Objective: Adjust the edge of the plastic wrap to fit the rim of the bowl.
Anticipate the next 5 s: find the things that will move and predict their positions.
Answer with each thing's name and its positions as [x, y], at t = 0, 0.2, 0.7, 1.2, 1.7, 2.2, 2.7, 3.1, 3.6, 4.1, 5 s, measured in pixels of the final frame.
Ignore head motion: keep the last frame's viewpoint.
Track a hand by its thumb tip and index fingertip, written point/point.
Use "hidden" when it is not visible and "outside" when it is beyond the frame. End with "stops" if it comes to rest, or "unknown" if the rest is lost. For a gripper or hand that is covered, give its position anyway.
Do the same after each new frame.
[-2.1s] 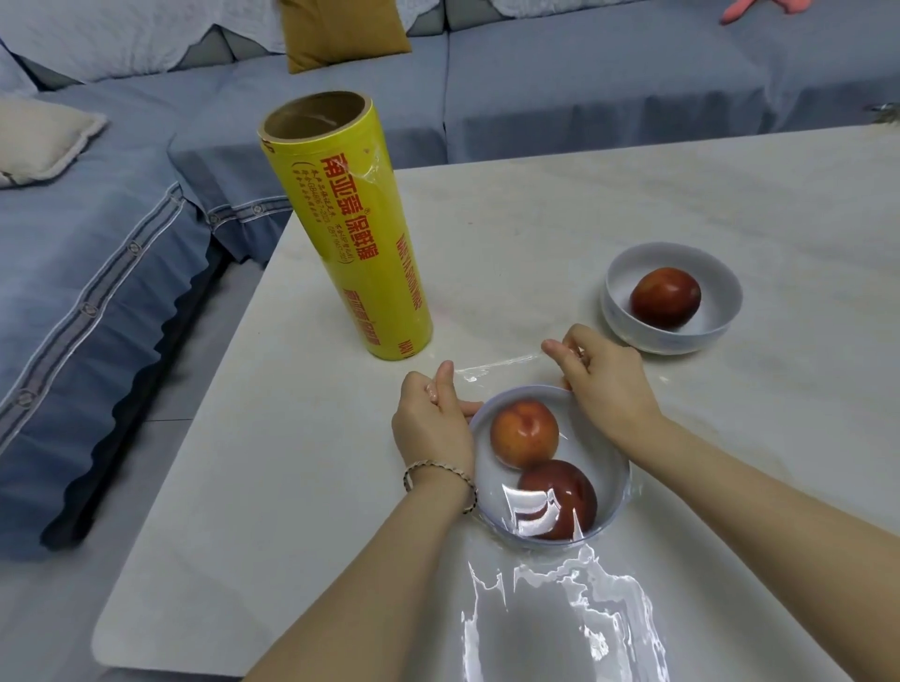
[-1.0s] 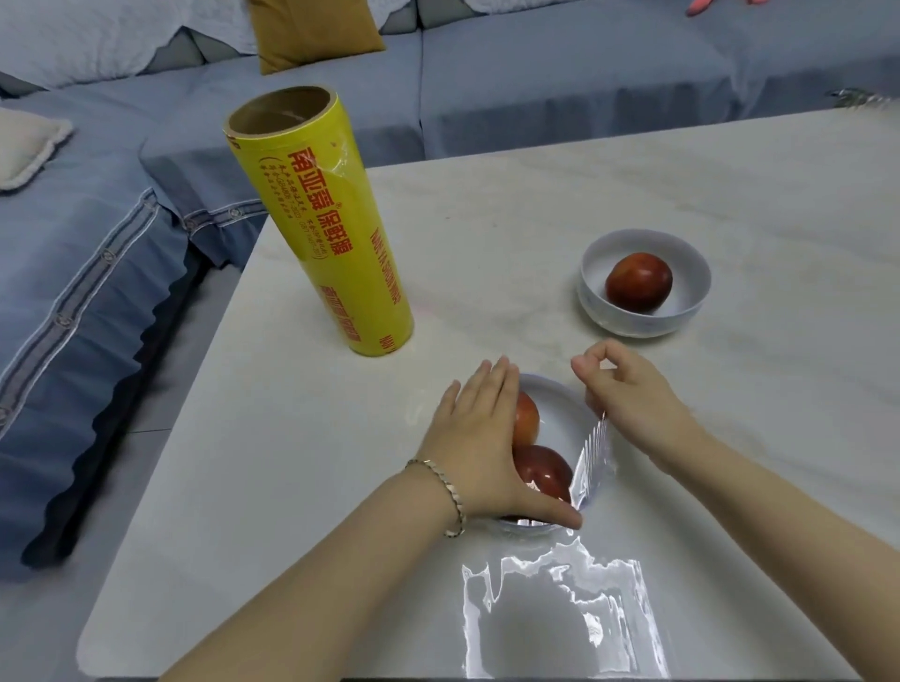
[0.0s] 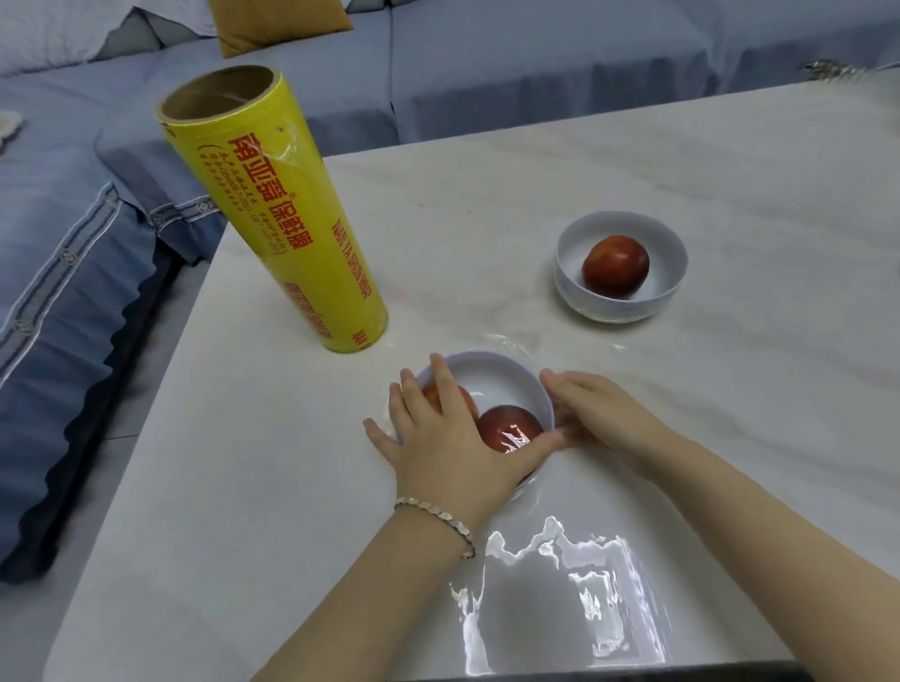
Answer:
white bowl with two nectarines: [481, 425] [478, 428] [483, 426] [465, 417] [464, 427] [463, 429] [457, 435] [458, 434] [462, 428] [457, 416] [454, 416]
clear plastic wrap sheet: [492, 422] [489, 427] [505, 429] [477, 414] [474, 438] [474, 438] [470, 443] [477, 443] [482, 433] [474, 419] [475, 422]
left hand: [566, 436]/[433, 349] [528, 498]/[486, 328] [522, 498]/[486, 334] [536, 403]/[429, 343] [477, 527]/[491, 346] [487, 512]/[489, 345] [508, 511]/[460, 352] [494, 524]/[485, 350] [496, 517]/[480, 346] [537, 446]/[431, 324] [507, 490]/[464, 330]
right hand: [535, 366]/[534, 402] [538, 362]/[544, 387] [594, 328]/[587, 347] [569, 362]/[554, 399] [529, 405]/[533, 423] [534, 409]/[538, 436] [517, 389]/[519, 414] [548, 367]/[544, 384] [585, 373]/[577, 387] [566, 375]/[554, 418] [586, 384]/[572, 404]

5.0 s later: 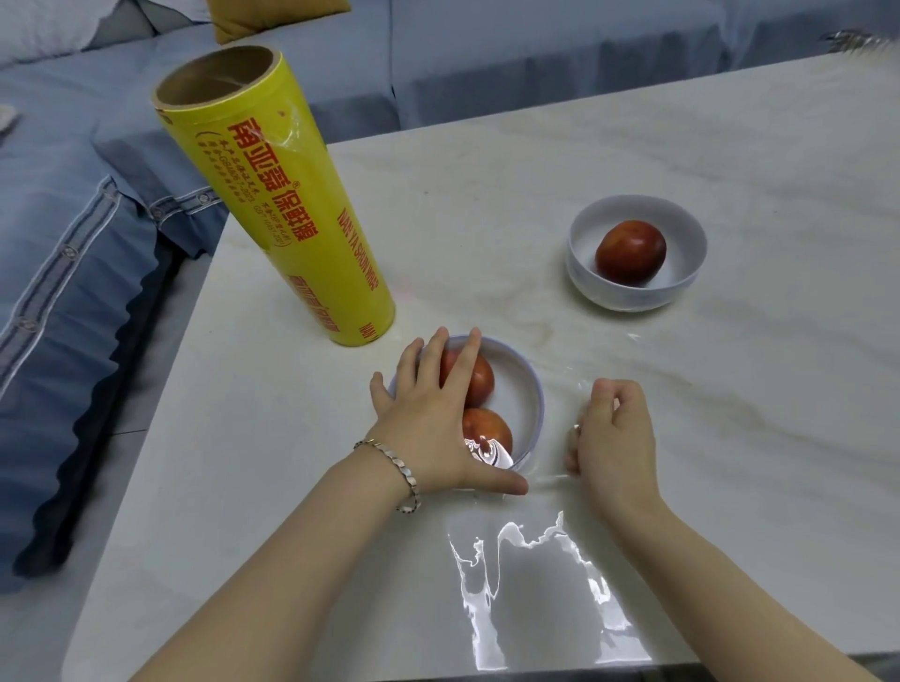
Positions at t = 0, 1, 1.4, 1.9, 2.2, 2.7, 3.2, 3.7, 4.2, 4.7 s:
white bowl with two nectarines: [468, 411] [500, 457] [523, 485] [511, 487] [509, 496] [511, 491] [504, 486] [499, 491] [534, 476] [529, 491]
clear plastic wrap sheet: [489, 416] [506, 446] [528, 479] [518, 476] [516, 490] [518, 490] [505, 489] [500, 496] [537, 472] [532, 486]
left hand: [524, 486]/[476, 322] [461, 350]/[475, 394] [524, 430]/[510, 396] [501, 461]/[485, 408] [506, 465]/[486, 397] [513, 465]/[490, 406] [488, 466]/[476, 410] [486, 464]/[475, 408] [444, 390]/[471, 428] [529, 405]/[524, 399]
right hand: [603, 376]/[589, 397] [549, 400]/[540, 386] [551, 394]/[558, 419] [505, 359]/[517, 379] [491, 400]/[516, 424] [566, 347]/[596, 368] [509, 514]/[498, 415] [503, 515]/[476, 420] [579, 443]/[546, 404] [551, 391]/[555, 415]

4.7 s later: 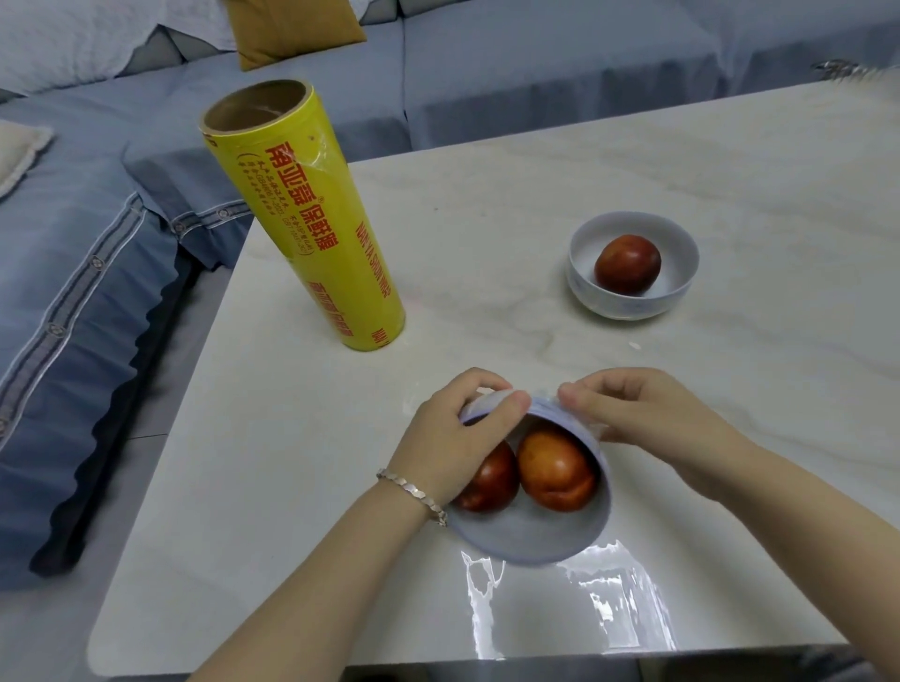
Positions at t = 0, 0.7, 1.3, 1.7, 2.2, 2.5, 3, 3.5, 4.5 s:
clear plastic wrap sheet: [532, 474] [537, 475] [539, 475] [529, 489] [525, 491] [523, 494] [513, 481] [518, 470] [532, 474]
left hand: [529, 397]/[525, 395] [519, 429]/[529, 392] [526, 427]/[539, 398] [511, 446]/[528, 410] [505, 447]/[515, 406] [508, 448]/[518, 405] [478, 419]/[488, 398] [484, 386]/[505, 386] [515, 410]/[522, 401]
right hand: [550, 387]/[553, 410] [568, 391]/[597, 418] [542, 382]/[543, 381] [507, 399]/[518, 418] [583, 382]/[606, 383] [519, 476]/[511, 408] [535, 468]/[506, 421] [554, 437]/[535, 392] [555, 367]/[581, 391]

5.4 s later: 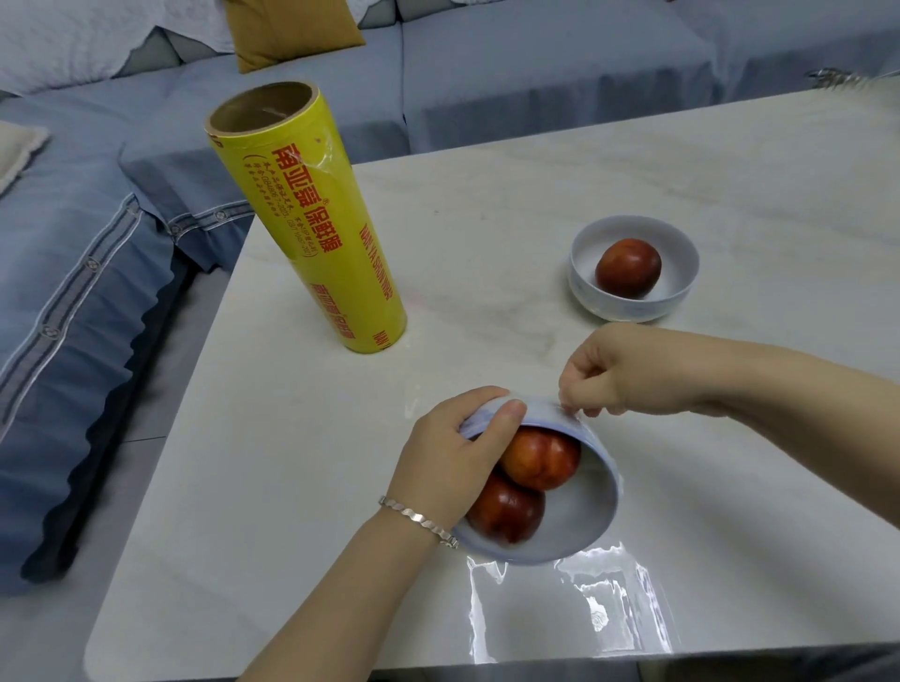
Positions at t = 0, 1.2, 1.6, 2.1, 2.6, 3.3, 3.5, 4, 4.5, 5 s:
white bowl with two nectarines: [537, 480] [538, 479] [534, 477] [534, 474] [531, 454] [535, 469] [536, 469] [539, 471] [534, 466] [541, 468]
clear plastic wrap sheet: [540, 475] [540, 479] [534, 477] [534, 474] [531, 454] [540, 466] stops
left hand: [528, 405]/[536, 405] [520, 418]/[519, 397] [515, 415]/[493, 369] [515, 408]/[506, 377] [447, 390]/[477, 412] [496, 391]/[516, 391] [492, 394]/[519, 406] [499, 395]/[516, 410] [489, 390]/[508, 396] [507, 386]/[528, 404]
right hand: [556, 400]/[568, 419] [525, 401]/[526, 406] [525, 382]/[499, 403] [547, 371]/[498, 393] [579, 403]/[556, 386] [556, 399]/[561, 412] [556, 383]/[568, 411] [523, 391]/[575, 392] [506, 359]/[531, 379] [527, 364]/[511, 382]

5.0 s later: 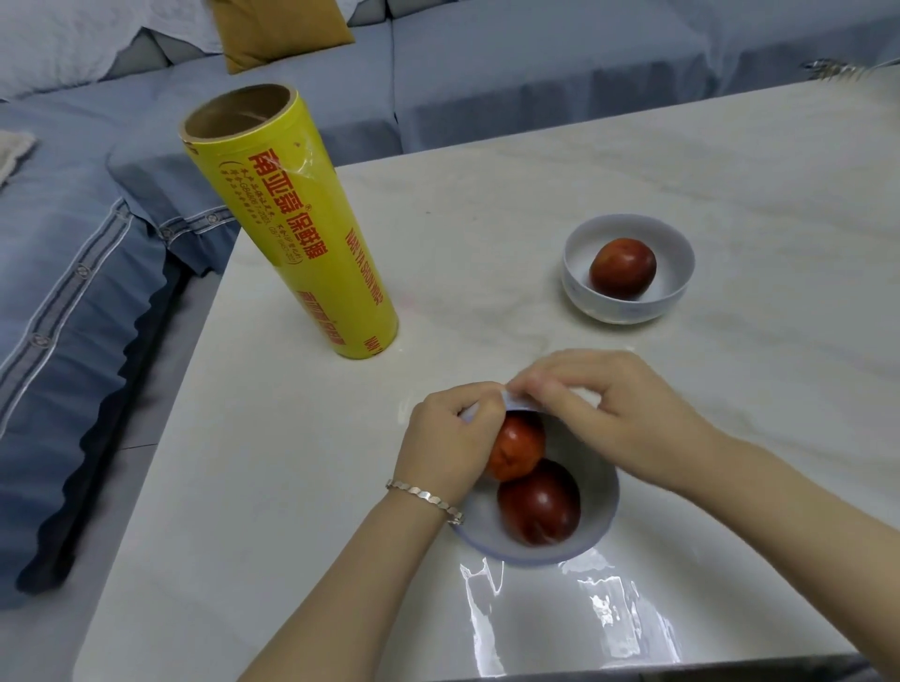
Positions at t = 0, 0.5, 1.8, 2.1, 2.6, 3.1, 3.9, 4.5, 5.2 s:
white bowl with two nectarines: [534, 478] [526, 479] [521, 477] [520, 477] [518, 484] [525, 490] [497, 461] [509, 484] [508, 486]
clear plastic wrap sheet: [534, 478] [528, 477] [534, 468] [530, 469] [522, 481] [527, 488] [497, 461] [510, 484] [513, 483]
left hand: [498, 394]/[520, 412] [483, 399]/[515, 412] [498, 369]/[520, 391] [491, 374]/[514, 390] [489, 393]/[514, 402] [507, 396]/[524, 405] [415, 352]/[452, 386] [478, 390]/[509, 401] [471, 395]/[506, 416]
right hand: [517, 373]/[501, 391] [529, 355]/[520, 401] [596, 387]/[547, 390] [560, 367]/[544, 376] [520, 388]/[526, 410] [531, 407]/[550, 403] [565, 442]/[535, 438] [538, 452]/[530, 404] [533, 394]/[544, 420]

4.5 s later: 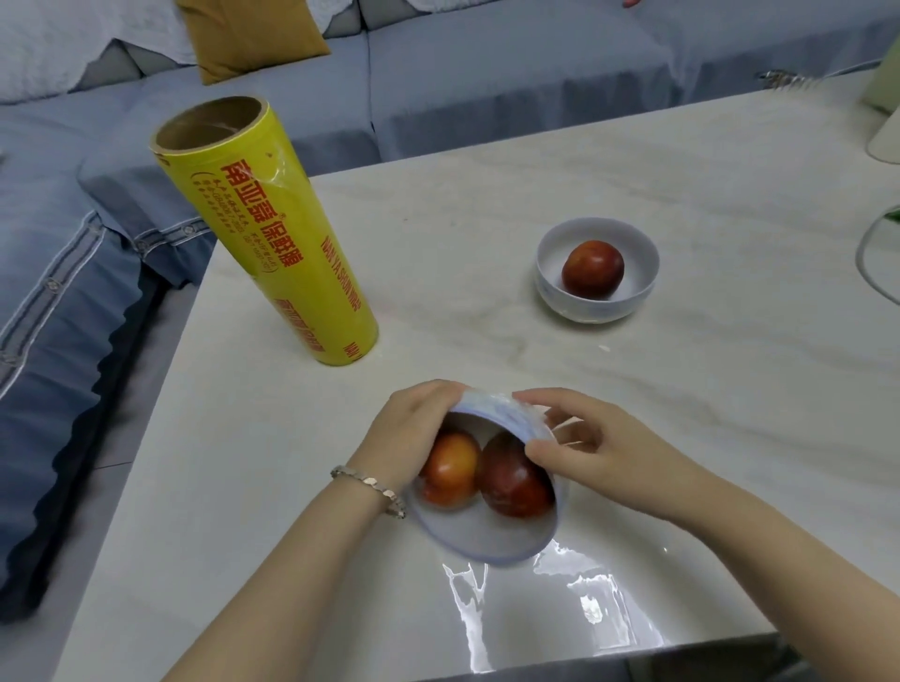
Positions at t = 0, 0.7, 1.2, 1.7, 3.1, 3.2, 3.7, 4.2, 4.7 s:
left hand: [455, 388]/[485, 398] [449, 394]/[483, 413] [455, 402]/[480, 411] [458, 405]/[460, 428] [458, 369]/[502, 397] [458, 370]/[501, 395] [450, 390]/[487, 392] [452, 398]/[492, 388] [461, 393]/[497, 393]
right hand: [514, 446]/[505, 400] [508, 391]/[519, 414] [519, 416]/[527, 427] [493, 400]/[539, 421] [528, 384]/[568, 410] [550, 375]/[518, 391] [489, 389]/[489, 388] [491, 398]/[497, 418] [554, 374]/[554, 377]

